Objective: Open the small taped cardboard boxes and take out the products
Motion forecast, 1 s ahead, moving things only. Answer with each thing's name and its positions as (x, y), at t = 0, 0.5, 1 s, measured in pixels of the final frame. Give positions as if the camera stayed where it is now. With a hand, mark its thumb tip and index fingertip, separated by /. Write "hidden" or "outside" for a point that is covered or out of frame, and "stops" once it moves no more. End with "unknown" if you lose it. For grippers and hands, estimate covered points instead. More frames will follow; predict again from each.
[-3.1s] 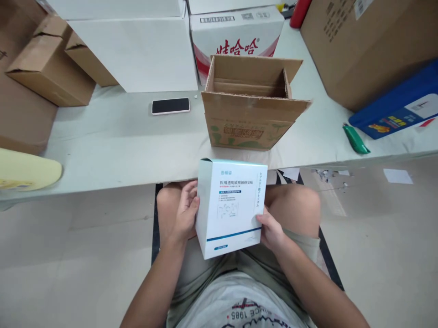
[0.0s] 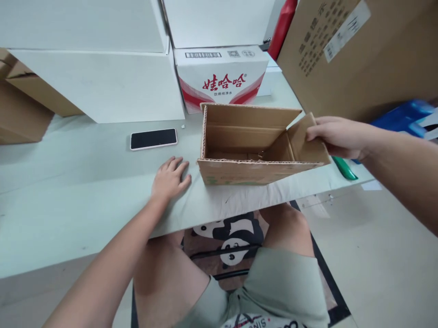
brown cardboard box with green print: (255, 149) (284, 113) (312, 80)

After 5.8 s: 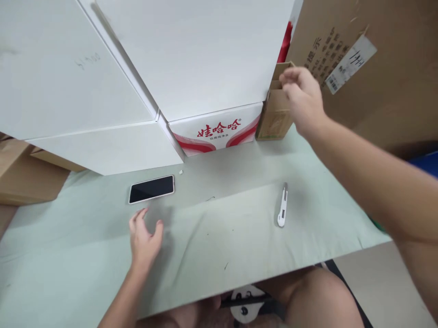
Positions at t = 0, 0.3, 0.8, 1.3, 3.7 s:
brown cardboard box with green print: (277, 108) (277, 108) (285, 99) hidden (258, 140)
smartphone in pale case: (151, 189) (151, 189) (151, 189) (151, 189) (155, 203)
left hand: (158, 218)/(149, 207) (149, 227)/(152, 236) (183, 227)/(182, 216) (184, 227)/(183, 216) (131, 194)/(130, 188)
right hand: (285, 92)/(278, 82) (265, 195)/(263, 189) (274, 120)/(291, 95) unknown

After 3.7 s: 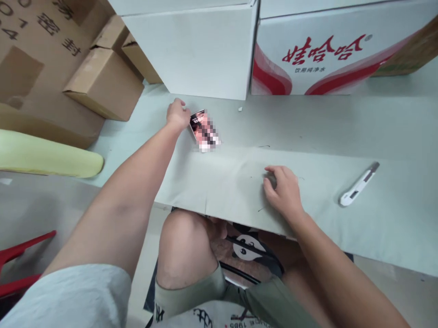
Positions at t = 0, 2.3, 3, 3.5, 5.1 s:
smartphone in pale case: (203, 130) (206, 133) (209, 130) (207, 122) (207, 122)
plain narrow taped cardboard box: (107, 82) (107, 82) (107, 82) (107, 82) (119, 91)
white utility knife: (359, 185) (359, 185) (359, 185) (359, 185) (379, 177)
left hand: (188, 110)/(186, 106) (202, 139)/(210, 124) (194, 136)/(211, 117) (172, 106)/(156, 86) (113, 162)/(29, 97)
right hand: (267, 179)/(264, 171) (266, 180)/(263, 174) (265, 180)/(263, 174) (265, 181)/(263, 175) (335, 183)/(335, 173)

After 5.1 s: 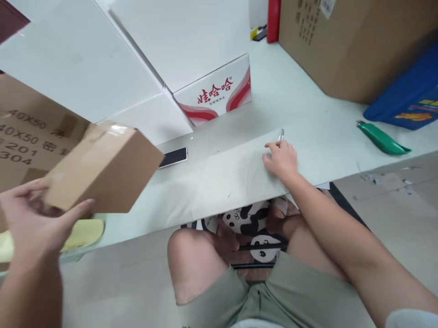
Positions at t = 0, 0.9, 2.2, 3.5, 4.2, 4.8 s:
plain narrow taped cardboard box: (106, 169) (216, 171) (216, 171) (221, 171) (227, 175) (212, 181)
white utility knife: (281, 138) (258, 126) hidden (286, 147) (260, 147) (240, 146)
yellow snack box: hidden hidden hidden hidden (211, 178) (205, 186)
left hand: (107, 202)/(59, 184) (196, 183)/(194, 174) (196, 185)/(192, 168) (190, 181)/(185, 168) (203, 188)/(208, 185) (169, 184)/(173, 183)
right hand: (265, 155)/(264, 149) (260, 132)/(265, 121) unknown

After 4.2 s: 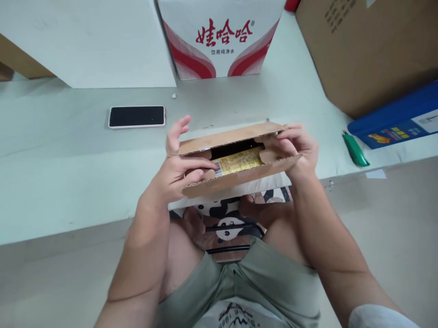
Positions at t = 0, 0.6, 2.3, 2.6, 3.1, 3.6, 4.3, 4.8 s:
plain narrow taped cardboard box: (236, 160) (219, 164) (230, 128) (230, 128) (230, 128) (230, 128) (233, 125) (319, 58)
white utility knife: (283, 143) (261, 143) stops
yellow snack box: (238, 162) (242, 176) (220, 11) outside (278, 88) (266, 54) stops
left hand: (203, 173)/(205, 169) (159, 160)/(165, 160) outside/(208, 18) outside/(183, 12) (163, 137)/(171, 139) (165, 140)/(176, 143) (163, 140)/(173, 145) (167, 136)/(177, 141)
right hand: (279, 139)/(271, 142) (280, 179)/(261, 165) outside/(232, 0) outside (290, 97)/(295, 96) (272, 67)/(276, 71) (280, 144)/(274, 145) (354, 102)/(345, 93)

